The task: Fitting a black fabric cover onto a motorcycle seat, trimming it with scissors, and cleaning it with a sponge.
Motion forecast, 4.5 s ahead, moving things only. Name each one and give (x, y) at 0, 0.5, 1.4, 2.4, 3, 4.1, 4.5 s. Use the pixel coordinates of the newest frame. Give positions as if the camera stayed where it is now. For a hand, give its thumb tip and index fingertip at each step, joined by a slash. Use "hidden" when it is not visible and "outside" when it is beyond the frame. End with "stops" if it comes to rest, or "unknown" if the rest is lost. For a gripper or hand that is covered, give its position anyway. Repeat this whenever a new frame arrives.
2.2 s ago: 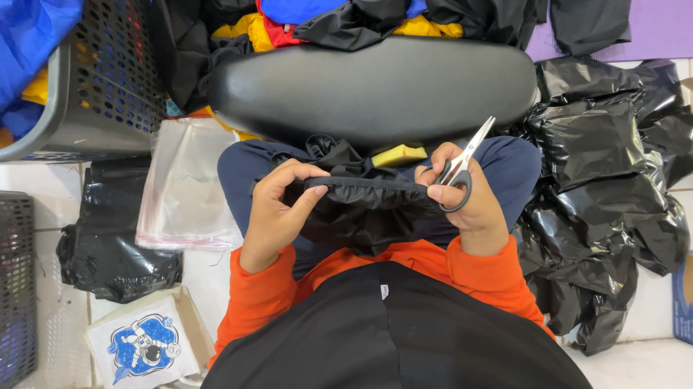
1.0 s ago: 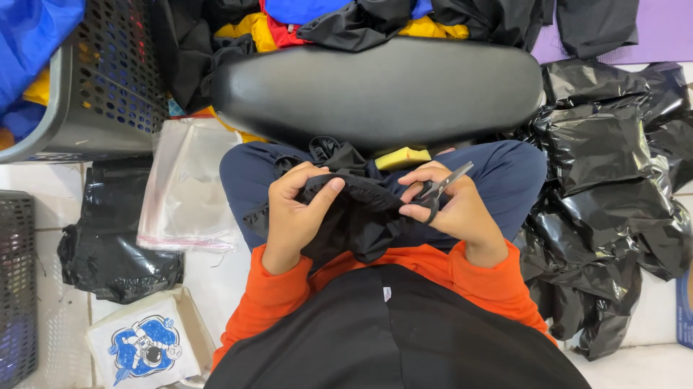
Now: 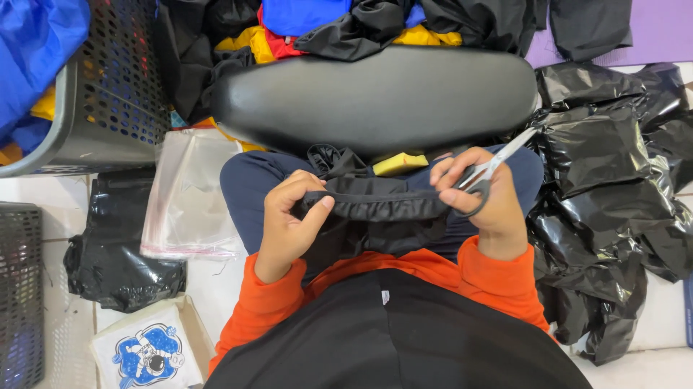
black fabric seat cover: (370, 211) (328, 186) (397, 176) (364, 195) (349, 200) (338, 199) (367, 192)
black-handled scissors: (489, 168) (447, 180) (589, 228) (453, 152) (439, 178) (432, 193) (441, 166)
left hand: (329, 195)/(328, 203) (394, 207)/(386, 191) (367, 229)/(351, 231) (296, 176)/(283, 180) (269, 175)/(262, 179) (282, 192)/(269, 166) (380, 209)/(374, 196)
right hand: (439, 194)/(453, 177) (401, 207)/(406, 185) (507, 172)/(549, 183) (416, 171)/(428, 154) (417, 199)/(420, 178) (406, 205)/(404, 196) (401, 182)/(406, 164)

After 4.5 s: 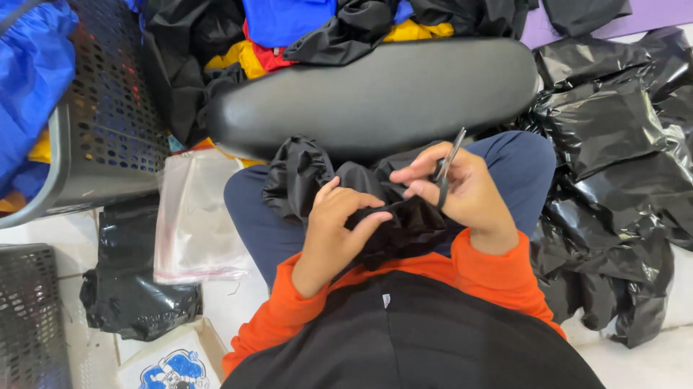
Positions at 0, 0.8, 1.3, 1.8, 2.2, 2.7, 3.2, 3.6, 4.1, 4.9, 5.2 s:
black fabric seat cover: (374, 200) (356, 216) (359, 219) (368, 214) (366, 193) (358, 184) (361, 189) (382, 213) (387, 211) (394, 205) (388, 205)
black-handled scissors: (447, 165) (446, 151) (475, 147) (480, 146) (404, 203) (410, 200) (422, 188) (425, 148) (430, 150) (456, 229) (433, 222)
left hand: (389, 216)/(381, 203) (310, 198)/(314, 200) (309, 196)/(311, 198) (322, 190)/(326, 190) (355, 191)/(357, 175) (358, 208)/(343, 184) (356, 200)/(359, 184) (378, 224)/(381, 198) (381, 225)/(389, 201) (386, 222)/(388, 200) (387, 220)/(388, 201)
right hand: (408, 187)/(411, 167) (409, 180)/(417, 164) (440, 176)/(454, 162) (434, 153)/(453, 143) (382, 216)/(393, 193) (384, 189)/(403, 174) (399, 212)/(403, 178) (403, 165)/(405, 147) (405, 166)/(410, 148) (438, 274)/(453, 227) (428, 246)/(426, 203)

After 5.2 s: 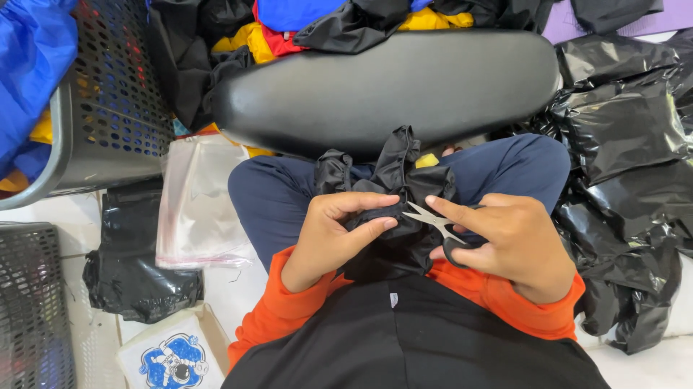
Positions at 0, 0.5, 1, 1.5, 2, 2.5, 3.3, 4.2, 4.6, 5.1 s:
black fabric seat cover: (395, 205) (394, 202) (397, 203) (395, 200) (396, 203) (379, 173) (398, 200) (399, 195) (406, 202) (361, 199)
black-handled scissors: (440, 224) (433, 223) (450, 220) (431, 220) (461, 215) (463, 184) (487, 176) (504, 167) (510, 168) (397, 184)
left hand: (394, 221)/(396, 201) (392, 220)/(396, 195) (385, 217)/(390, 194) (385, 218)/(392, 196) (380, 213)/(383, 189) (351, 196)/(342, 171) (332, 177)/(344, 155) (386, 198)/(403, 203) (374, 189)/(396, 189) (448, 332)/(455, 327)
right hand: (433, 247)/(434, 205) (439, 240)/(428, 207) (434, 249)/(436, 208) (422, 247)/(421, 208) (431, 229)/(436, 200) (420, 203)/(441, 161) (440, 210)/(445, 194) (447, 179)/(472, 174) (444, 175)/(475, 173) (405, 181)/(402, 168)

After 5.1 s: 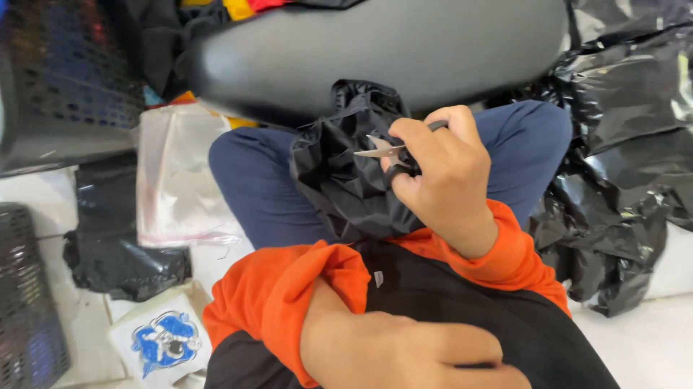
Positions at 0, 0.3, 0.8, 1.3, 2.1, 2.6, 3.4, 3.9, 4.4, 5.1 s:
black fabric seat cover: (352, 168) (352, 170) (392, 172) (402, 176) (397, 162) (400, 161) (400, 162) (398, 171) (392, 167) (379, 152)
black-handled scissors: (392, 151) (406, 149) (504, 182) (541, 139) (472, 213) (462, 216) (450, 213) (490, 207) (461, 198) (455, 199)
left hand: (446, 314)/(453, 308) (416, 291)/(412, 270) (406, 199)/(415, 163) (392, 172)/(403, 177) (400, 165)/(413, 179) (404, 170)/(417, 185) (408, 169)/(424, 178) (399, 185)/(420, 162) (387, 164)/(418, 153) (395, 167)/(420, 135)
right hand: (401, 147)/(399, 133) (392, 142)/(403, 141) (431, 198)/(455, 180) (459, 157)/(509, 116) (516, 254)/(455, 253) (512, 248)/(454, 258) (499, 239)/(452, 258) (526, 256)/(468, 245) (448, 238)/(456, 195) (469, 218)/(485, 190)

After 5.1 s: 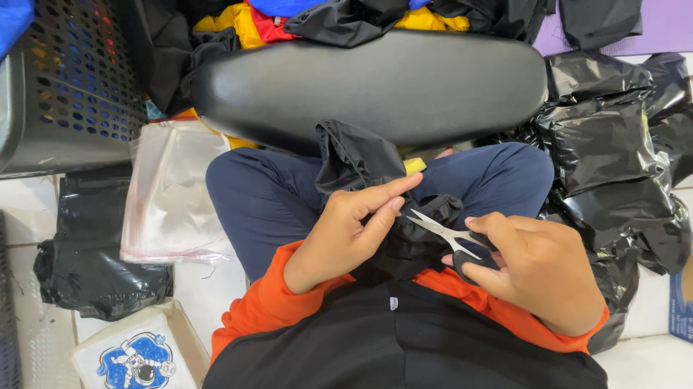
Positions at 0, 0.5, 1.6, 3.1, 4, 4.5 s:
black fabric seat cover: (381, 189) (380, 189) (384, 193) (385, 208) (376, 189) (376, 188)
black-handled scissors: (448, 234) (454, 235) (436, 213) (490, 196) (524, 198) (559, 201)
left hand: (396, 203)/(420, 176) (395, 202)/(416, 173) (393, 199)/(411, 170) (372, 197)/(370, 181) (343, 182)/(336, 186) (305, 159)/(295, 157)
right hand: (461, 253)/(476, 228) (472, 248)/(478, 226) (410, 207)/(433, 196) (440, 217)/(453, 186) (465, 225)/(490, 210) (491, 221)/(528, 206)

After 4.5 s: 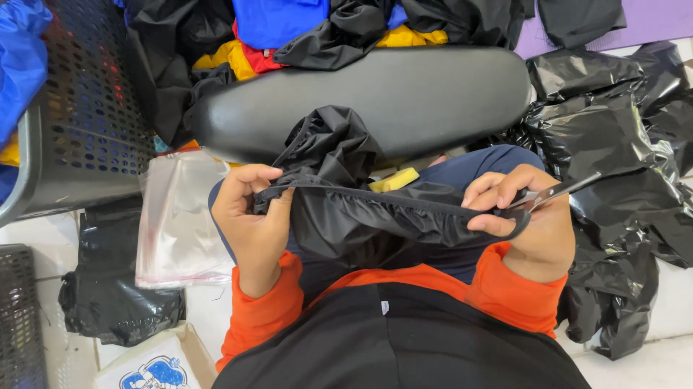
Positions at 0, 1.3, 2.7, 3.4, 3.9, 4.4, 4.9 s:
black fabric seat cover: (357, 200) (354, 216) (369, 212) (353, 212) (357, 212) (353, 215) (345, 209)
black-handled scissors: (536, 199) (505, 176) (475, 181) (430, 201) (473, 200) (489, 195) (464, 194)
left hand: (289, 178)/(278, 177) (291, 180)/(289, 175) (315, 185)/(320, 154) (329, 190)/(338, 190) (306, 182)/(317, 187) (277, 173)/(290, 177) (277, 178)/(284, 166)
right hand: (473, 223)/(507, 206) (449, 208)/(469, 183) (429, 200)/(444, 188) (405, 223)/(402, 202) (427, 223)/(436, 203) (442, 213)/(453, 202) (419, 214)/(428, 197)

